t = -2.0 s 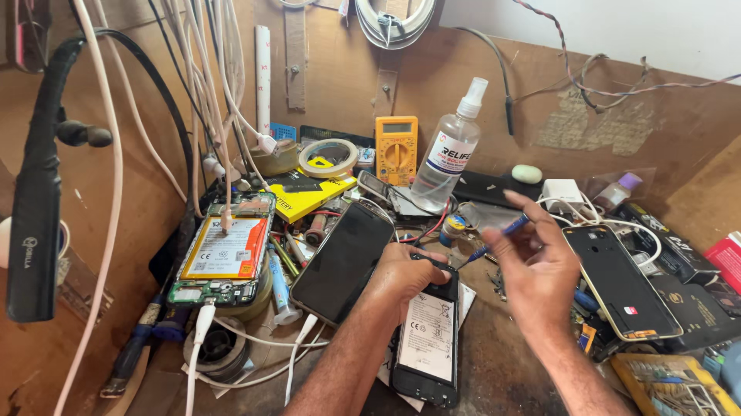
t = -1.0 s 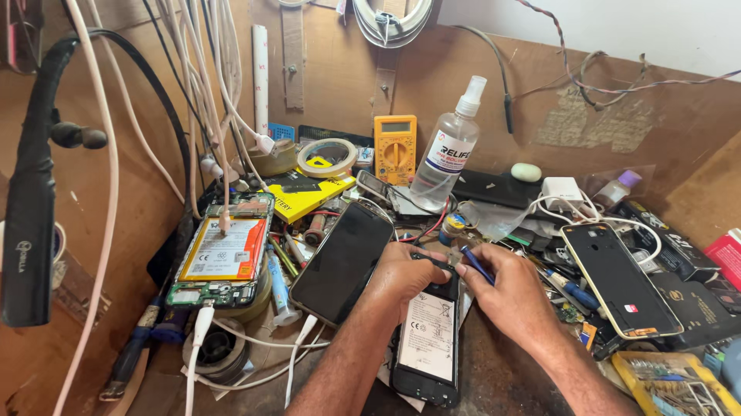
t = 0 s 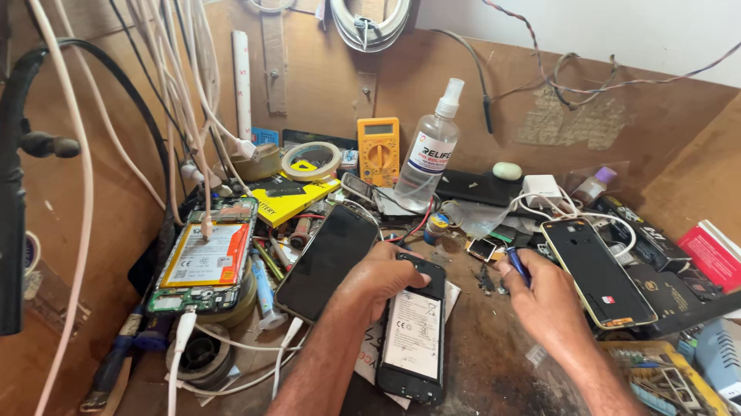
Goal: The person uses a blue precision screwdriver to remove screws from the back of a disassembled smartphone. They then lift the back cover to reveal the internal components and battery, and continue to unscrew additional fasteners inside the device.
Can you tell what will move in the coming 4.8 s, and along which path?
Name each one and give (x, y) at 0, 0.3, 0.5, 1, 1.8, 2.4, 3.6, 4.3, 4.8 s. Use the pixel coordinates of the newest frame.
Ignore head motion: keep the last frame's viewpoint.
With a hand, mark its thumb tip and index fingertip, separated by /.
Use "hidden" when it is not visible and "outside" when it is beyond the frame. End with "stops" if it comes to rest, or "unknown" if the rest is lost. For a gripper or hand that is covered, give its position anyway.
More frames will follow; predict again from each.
black smartphone with exposed white battery: (415, 330) (402, 325) (386, 311) (387, 314) (406, 333) (413, 333) (423, 332) stops
blue precision screwdriver: (520, 269) (512, 286) (488, 288) (501, 273) (479, 282) (467, 253) (456, 251) (459, 251) (463, 249)
left hand: (426, 279)/(419, 260) (420, 273)/(418, 257) (403, 254)/(411, 239) (406, 260)/(412, 244) (423, 278)/(410, 258) (424, 277)/(413, 260) (432, 273)/(425, 266) (433, 273)/(423, 263) (432, 273)/(420, 259)
right hand: (502, 270)/(506, 275) (492, 286)/(499, 283) (463, 293)/(472, 286) (475, 280)/(482, 272) (466, 285)/(473, 275) (450, 259)/(446, 265) (437, 257)/(434, 258) stops

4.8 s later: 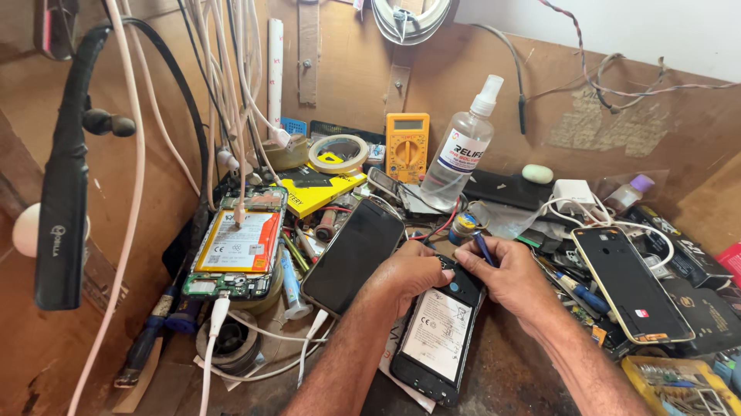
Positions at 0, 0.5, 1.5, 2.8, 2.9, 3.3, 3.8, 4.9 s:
black smartphone with exposed white battery: (439, 330) (439, 331) (437, 329) (438, 332) (438, 330) (436, 330) (435, 334) (408, 343)
blue precision screwdriver: (486, 251) (496, 241) (509, 239) (500, 241) (498, 241) (517, 226) (489, 253) (506, 257)
left hand: (452, 273)/(440, 258) (451, 274)/(437, 258) (455, 270)/(451, 267) (456, 269)/(449, 266) (455, 269)/(448, 265) (455, 269)/(450, 267) (452, 272)/(444, 269) (438, 288)/(426, 272)
right hand: (458, 256)/(458, 262) (479, 245)/(469, 246) (507, 238)/(529, 205) (493, 239)/(514, 215) (491, 237)/(512, 217) (496, 230)/(502, 218) (468, 251)/(476, 253) (488, 261)/(486, 253)

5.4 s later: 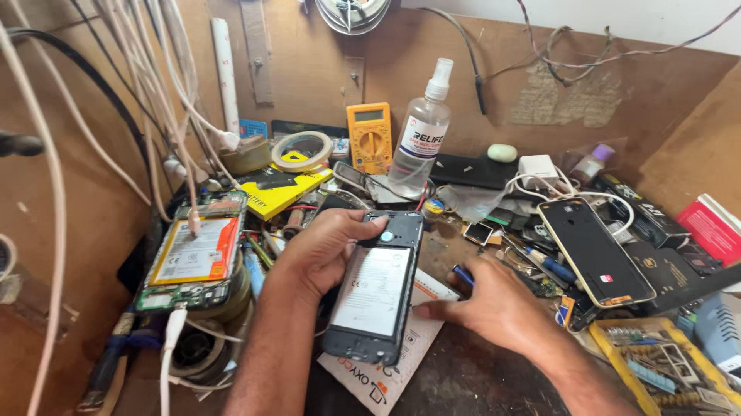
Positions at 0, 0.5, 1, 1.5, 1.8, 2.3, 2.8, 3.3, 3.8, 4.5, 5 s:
black smartphone with exposed white battery: (375, 288) (384, 267) (384, 236) (391, 245) (389, 249) (403, 264) (408, 272) (411, 273) (424, 272) (445, 249) (463, 265)
blue precision screwdriver: (465, 276) (537, 252) (647, 237) (656, 233) (706, 243) (701, 239) outside (651, 220) (472, 294) (523, 284) (547, 259)
flat white package with orange print: (399, 349) (459, 275) (542, 236) (542, 227) (590, 205) (585, 227) (675, 159) (618, 193) stops
left hand: (385, 222)/(392, 222) (376, 205)/(384, 202) (355, 189)/(356, 186) (365, 194)/(367, 188) (365, 195)/(371, 190) (382, 206)/(387, 204) (390, 212)/(394, 210) (395, 215)/(399, 213) (395, 215)/(398, 204) (395, 195)/(417, 199) (426, 206)/(429, 206)
right hand: (422, 310)/(453, 279) (503, 250)/(510, 252) (609, 232)/(614, 235) (606, 217)/(624, 208) (661, 210)/(675, 213) (652, 227)/(678, 226) outside (646, 221)/(641, 195) (419, 328)/(471, 248) (463, 298)/(472, 254) (499, 252)/(493, 254)

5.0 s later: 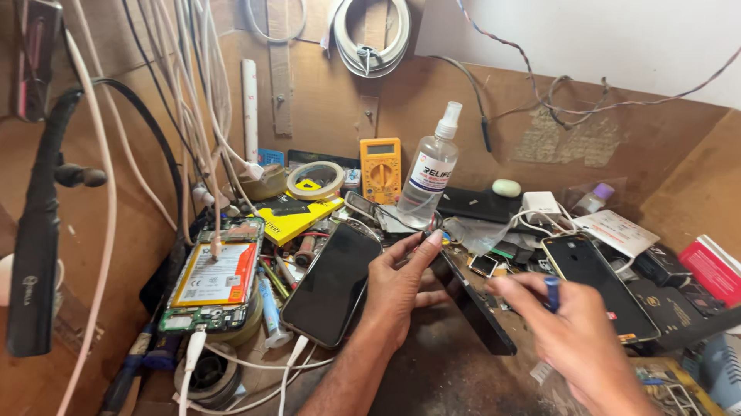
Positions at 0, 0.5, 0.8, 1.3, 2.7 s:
blue precision screwdriver: (552, 296) (520, 273) stops
right hand: (505, 287)/(498, 289) (474, 275)/(470, 284) stops

